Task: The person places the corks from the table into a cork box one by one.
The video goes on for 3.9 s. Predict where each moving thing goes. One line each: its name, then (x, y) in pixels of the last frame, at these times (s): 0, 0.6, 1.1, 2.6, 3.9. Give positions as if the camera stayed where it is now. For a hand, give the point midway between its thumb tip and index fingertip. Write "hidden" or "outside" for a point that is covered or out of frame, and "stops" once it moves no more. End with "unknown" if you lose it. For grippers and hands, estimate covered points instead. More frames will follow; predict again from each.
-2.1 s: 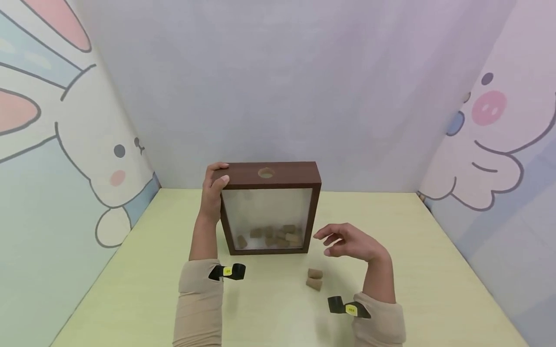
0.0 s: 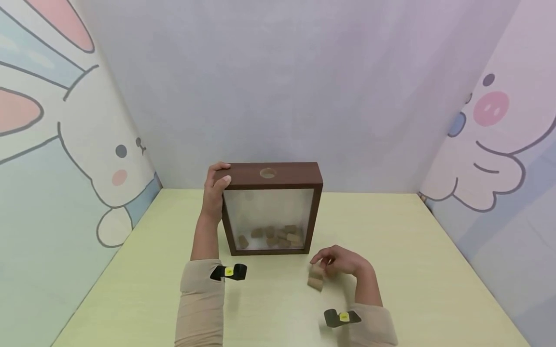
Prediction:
tan cork: (316, 272) (313, 255) (311, 238) (303, 187) (268, 167)
right hand: (324, 272) (315, 257) (313, 241) (304, 189) (266, 165)

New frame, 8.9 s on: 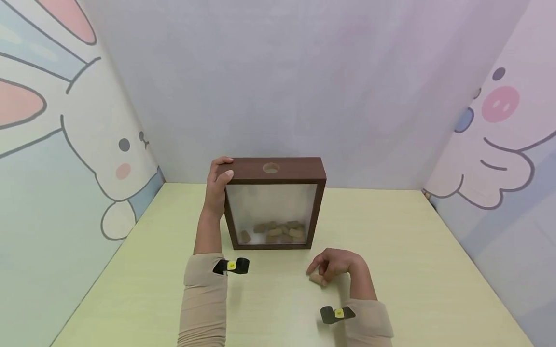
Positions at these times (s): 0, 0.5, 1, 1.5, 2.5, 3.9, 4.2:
tan cork: (316, 279) (318, 274) (320, 247) (312, 226) (297, 182) (273, 159) (271, 163)
right hand: (318, 284) (322, 276) (323, 250) (314, 230) (300, 185) (272, 158) (271, 162)

